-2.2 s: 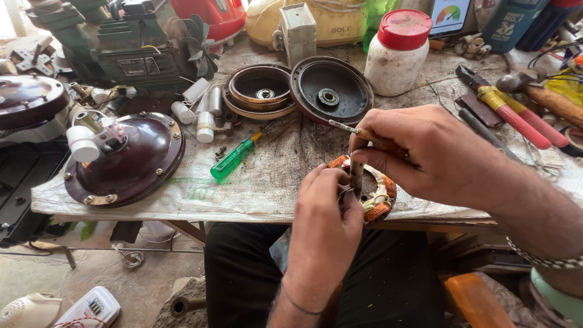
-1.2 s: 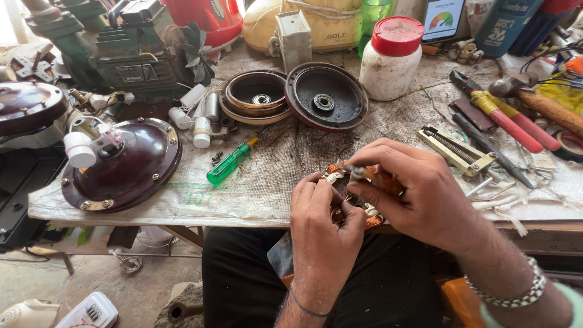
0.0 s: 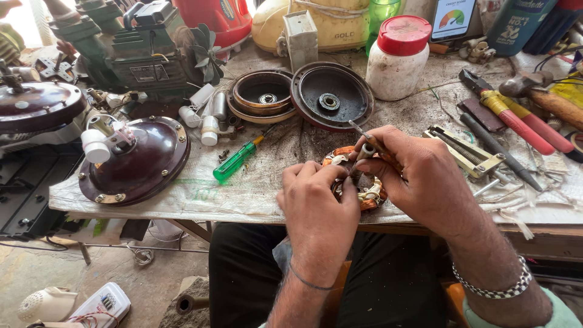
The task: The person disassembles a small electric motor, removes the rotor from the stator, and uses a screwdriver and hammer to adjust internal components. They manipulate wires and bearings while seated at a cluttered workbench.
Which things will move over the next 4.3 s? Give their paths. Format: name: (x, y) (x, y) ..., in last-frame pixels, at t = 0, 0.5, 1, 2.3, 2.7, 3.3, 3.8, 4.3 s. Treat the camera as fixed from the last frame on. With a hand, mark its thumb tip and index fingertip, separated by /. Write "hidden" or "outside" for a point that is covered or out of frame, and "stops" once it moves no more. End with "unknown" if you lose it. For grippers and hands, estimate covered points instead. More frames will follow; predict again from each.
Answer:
orange-handled tester screwdriver: (377, 148) (367, 149) (371, 148) (376, 145) (371, 148) (365, 148) (374, 143) (374, 144)
left hand: (347, 183)/(344, 178) (338, 200)/(343, 193) (345, 192)/(343, 184) (342, 191)/(345, 173) (338, 200)/(345, 180) (327, 197)/(340, 179) (331, 190)/(333, 170) (338, 182)/(346, 171)

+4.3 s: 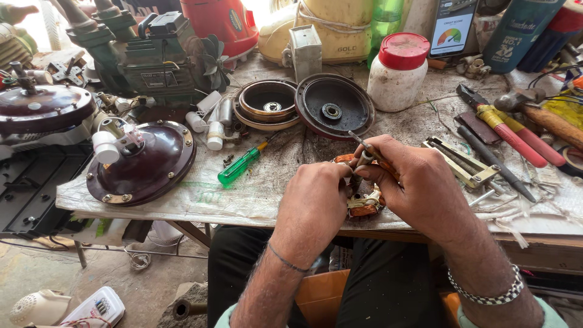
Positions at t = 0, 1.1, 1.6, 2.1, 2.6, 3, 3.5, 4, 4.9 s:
left hand: (339, 189)/(346, 179) (337, 202)/(345, 192) (336, 201)/(345, 178) (325, 192)/(330, 181) (316, 184)/(316, 163) (326, 176)/(324, 164) (337, 182)/(330, 170) (330, 158)/(329, 149) (322, 142)/(334, 148)

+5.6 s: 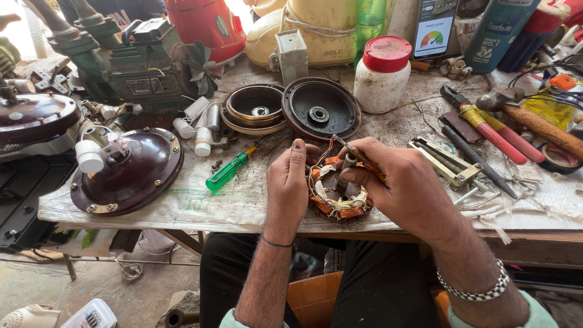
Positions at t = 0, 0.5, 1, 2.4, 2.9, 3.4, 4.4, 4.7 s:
orange-handled tester screwdriver: (359, 156) (418, 149) (407, 155) hidden hidden (420, 165) (437, 128) (464, 128)
left hand: (297, 142)/(319, 154) (302, 143)/(318, 145) (318, 149)/(325, 138) (310, 159)/(326, 131) (371, 222)/(340, 130) (371, 222)/(338, 130) (372, 226)/(351, 140) (373, 227)/(345, 136)
right hand: (346, 176)/(348, 153) (401, 156)/(404, 135) (400, 155)/(401, 131) (353, 189)/(347, 148) (360, 170)/(352, 145) (453, 153)/(452, 140) (433, 132)/(441, 119) (449, 129)/(465, 112)

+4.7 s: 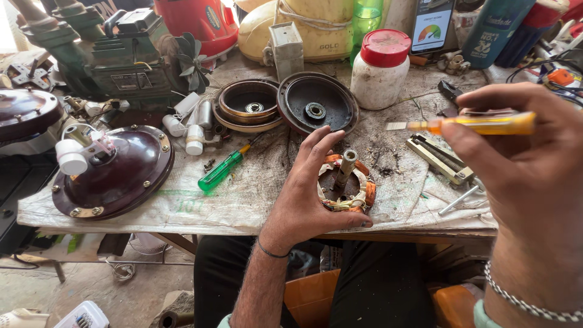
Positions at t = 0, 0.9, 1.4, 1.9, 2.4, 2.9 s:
orange-handled tester screwdriver: (465, 125) (465, 130) (447, 146) (441, 148) stops
right hand: (450, 126)/(467, 108) (447, 132)/(460, 117) (450, 153)/(456, 136) stops

